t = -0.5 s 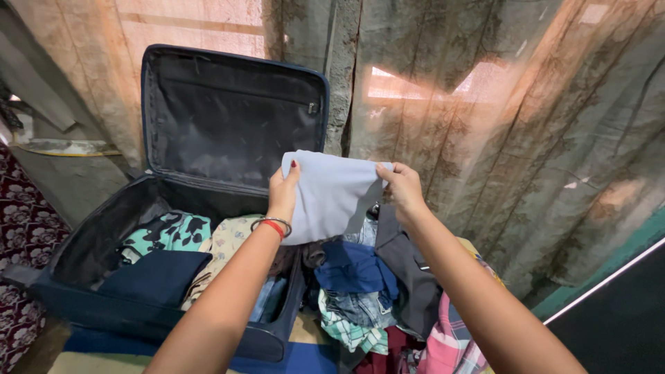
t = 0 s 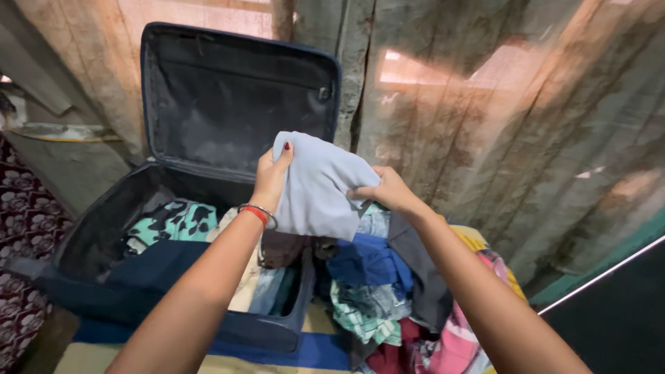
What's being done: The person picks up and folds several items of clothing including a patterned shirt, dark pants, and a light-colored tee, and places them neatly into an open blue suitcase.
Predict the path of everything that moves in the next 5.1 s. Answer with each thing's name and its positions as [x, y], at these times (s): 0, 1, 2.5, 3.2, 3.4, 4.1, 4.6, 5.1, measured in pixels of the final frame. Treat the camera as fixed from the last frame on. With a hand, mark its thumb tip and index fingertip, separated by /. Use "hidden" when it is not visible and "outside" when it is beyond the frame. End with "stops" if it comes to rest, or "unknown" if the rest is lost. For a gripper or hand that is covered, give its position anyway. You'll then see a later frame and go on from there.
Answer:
light blue folded garment: [320, 189] [253, 268] [257, 268] [248, 275] stops
royal blue shirt with white trim: [368, 262] [368, 262] [368, 262] [368, 262] [355, 256] [379, 235] [357, 214] [389, 214]
left hand: [290, 144]/[299, 149] [259, 259]/[265, 247] [252, 305]/[270, 253] [346, 237]/[343, 222] [350, 255]/[348, 233] [357, 220]/[364, 206] [329, 176]/[332, 179] [385, 237]/[383, 188]
right hand: [348, 198]/[348, 185] [283, 272]/[305, 245] [269, 305]/[285, 258] [347, 248]/[350, 227] [369, 266]/[368, 239] [368, 201]/[367, 192] [388, 215]/[389, 208] [384, 170]/[377, 166]

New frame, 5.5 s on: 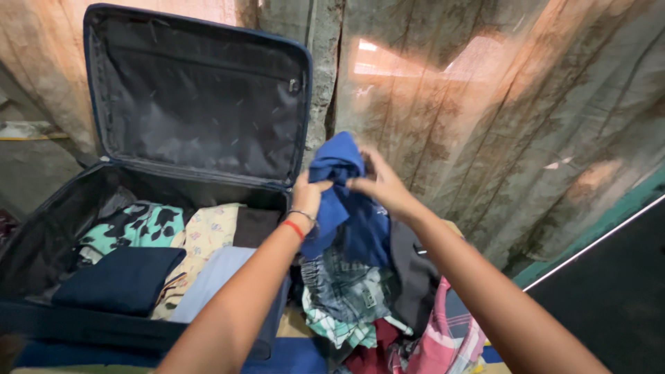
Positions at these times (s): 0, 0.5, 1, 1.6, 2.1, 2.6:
royal blue shirt with white trim: [346, 203] [323, 182] [337, 227] [321, 211] [357, 227] [364, 221]
left hand: [334, 180]/[333, 169] [297, 154]/[294, 148] [320, 200]/[296, 154] [304, 161]/[310, 163] [334, 175]/[323, 161] [315, 168]/[325, 161]
right hand: [352, 182]/[353, 153] [368, 179]/[365, 175] [351, 150]/[349, 153] [341, 171]/[342, 161] [383, 142]/[374, 149] [387, 148]/[387, 138]

